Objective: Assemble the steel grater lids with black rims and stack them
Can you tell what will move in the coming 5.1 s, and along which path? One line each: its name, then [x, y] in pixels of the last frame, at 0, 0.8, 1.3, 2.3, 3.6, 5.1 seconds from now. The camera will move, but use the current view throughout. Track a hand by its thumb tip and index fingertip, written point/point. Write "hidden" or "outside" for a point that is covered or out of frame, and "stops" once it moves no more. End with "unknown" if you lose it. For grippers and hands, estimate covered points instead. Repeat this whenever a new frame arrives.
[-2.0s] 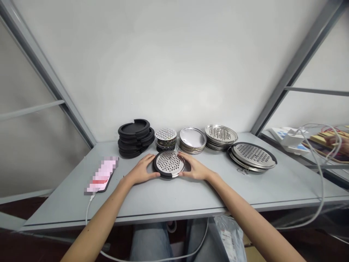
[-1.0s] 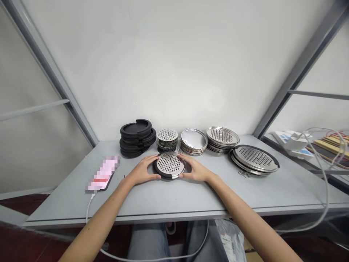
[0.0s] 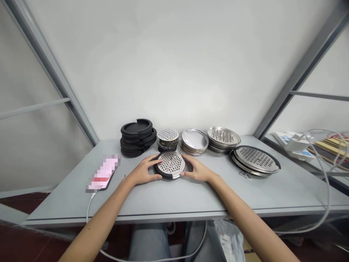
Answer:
left hand: [162, 177]/[163, 160] [161, 178]/[161, 157] [161, 177]/[161, 157] [171, 183]/[168, 160] [171, 173]/[170, 161] [173, 179]/[169, 163]
right hand: [182, 175]/[179, 155] [182, 175]/[180, 155] [182, 174]/[180, 155] [185, 168]/[181, 157] [185, 166]/[183, 152] [181, 174]/[174, 158]

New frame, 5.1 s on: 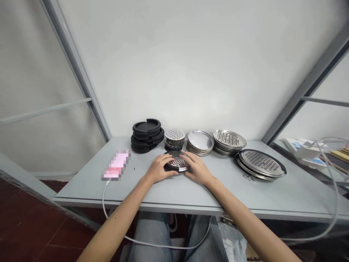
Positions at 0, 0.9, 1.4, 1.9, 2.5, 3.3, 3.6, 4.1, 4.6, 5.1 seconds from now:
steel grater lid with black rim: [178, 162] [178, 159] [178, 160] [181, 159] [281, 155] [264, 158] stops
left hand: [177, 174]/[175, 160] [176, 167]/[174, 158] [176, 170]/[175, 159] [164, 157]/[166, 149] [162, 155]/[166, 151] [164, 155]/[167, 155] [163, 155]/[166, 156] [164, 157]/[167, 158] [164, 160]/[168, 157] [167, 160]/[170, 158]
right hand: [186, 171]/[179, 156] [185, 166]/[184, 152] [186, 166]/[181, 156] [193, 168]/[187, 161] [287, 170]/[289, 162] [268, 169]/[267, 162] [263, 169]/[264, 163] [263, 169]/[274, 159] [206, 164]/[200, 166] [192, 166]/[188, 164]

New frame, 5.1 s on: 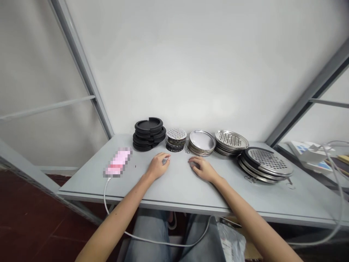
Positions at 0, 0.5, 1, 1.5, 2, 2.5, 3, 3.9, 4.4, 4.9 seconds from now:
shallow round steel tray: [202, 140] [202, 140] [202, 140] [202, 140] [202, 140] [202, 140] [202, 140] [191, 150] [183, 162] [183, 167]
left hand: [168, 159]/[171, 157] [179, 159]/[182, 158] [176, 160]/[179, 161] [174, 157]/[176, 159] [173, 156]/[176, 156] [174, 157]/[177, 158] [173, 156]/[176, 158] [168, 150]/[169, 143] [175, 154]/[178, 150] [178, 160]/[178, 155]
right hand: [193, 166]/[189, 163] [193, 165]/[189, 164] [195, 162]/[192, 163] [200, 158]/[196, 160] [205, 155]/[203, 152] [203, 148]/[200, 146] [203, 149]/[200, 148] [198, 159]/[195, 157] [189, 171]/[186, 170] [190, 165]/[188, 167]

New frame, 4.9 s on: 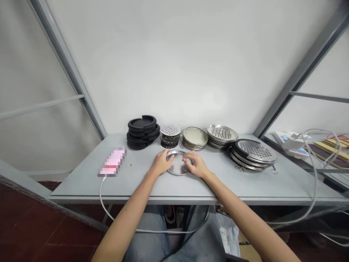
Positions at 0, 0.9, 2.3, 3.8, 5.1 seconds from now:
small perforated steel disc: [170, 130] [170, 130] [172, 129] [179, 154] [185, 152]
left hand: [173, 156]/[173, 151] [167, 141]/[169, 139] [170, 126]/[172, 127] [173, 159]/[175, 158] [173, 172]/[169, 154]
right hand: [184, 160]/[183, 162] [184, 156]/[184, 149] [184, 158]/[182, 151] [193, 146]/[189, 148] [194, 148]/[194, 146]

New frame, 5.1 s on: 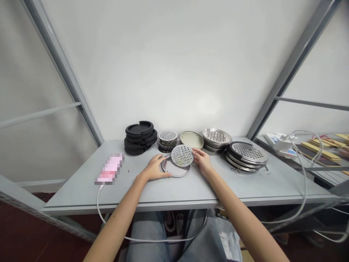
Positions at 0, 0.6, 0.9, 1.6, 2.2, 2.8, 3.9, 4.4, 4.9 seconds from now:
small perforated steel disc: [182, 156] [180, 163] [178, 164] [176, 163] [175, 163] [175, 164] [175, 166] [175, 167] [175, 169]
left hand: [171, 177]/[167, 159] [171, 178]/[168, 159] [170, 177]/[168, 159] [165, 162]/[167, 161] [164, 162]/[165, 163] [164, 162]/[164, 158] [165, 166]/[168, 157] [165, 168]/[168, 162] [164, 170]/[169, 162]
right hand: [191, 151]/[191, 150] [190, 157]/[187, 155] [188, 158]/[186, 156] [186, 158]/[185, 153] [186, 160]/[183, 159] [188, 164]/[183, 157] [183, 163]/[180, 159] [182, 163]/[180, 159] [183, 161]/[182, 162]

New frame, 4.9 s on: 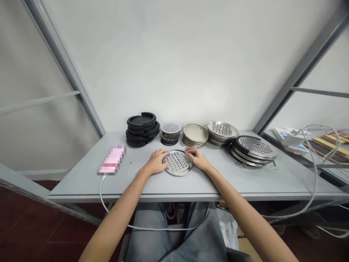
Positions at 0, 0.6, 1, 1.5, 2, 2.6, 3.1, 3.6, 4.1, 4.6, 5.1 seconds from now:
small perforated steel disc: [177, 162] [177, 162] [178, 161] [178, 162] [178, 162] [178, 160] [179, 160] [193, 146] stops
left hand: [166, 163]/[171, 154] [174, 175]/[172, 153] [175, 175]/[172, 153] [175, 175]/[172, 154] [175, 175]/[172, 154] [174, 175]/[171, 152] [175, 174]/[170, 149] [174, 155]/[175, 151] [177, 151]/[178, 152] stops
right hand: [186, 154]/[184, 154] [187, 155]/[183, 154] [188, 156]/[184, 156] [189, 156]/[186, 155] [189, 154]/[188, 160] [188, 156]/[185, 154] [188, 152]/[187, 148] [201, 142]/[204, 141] stops

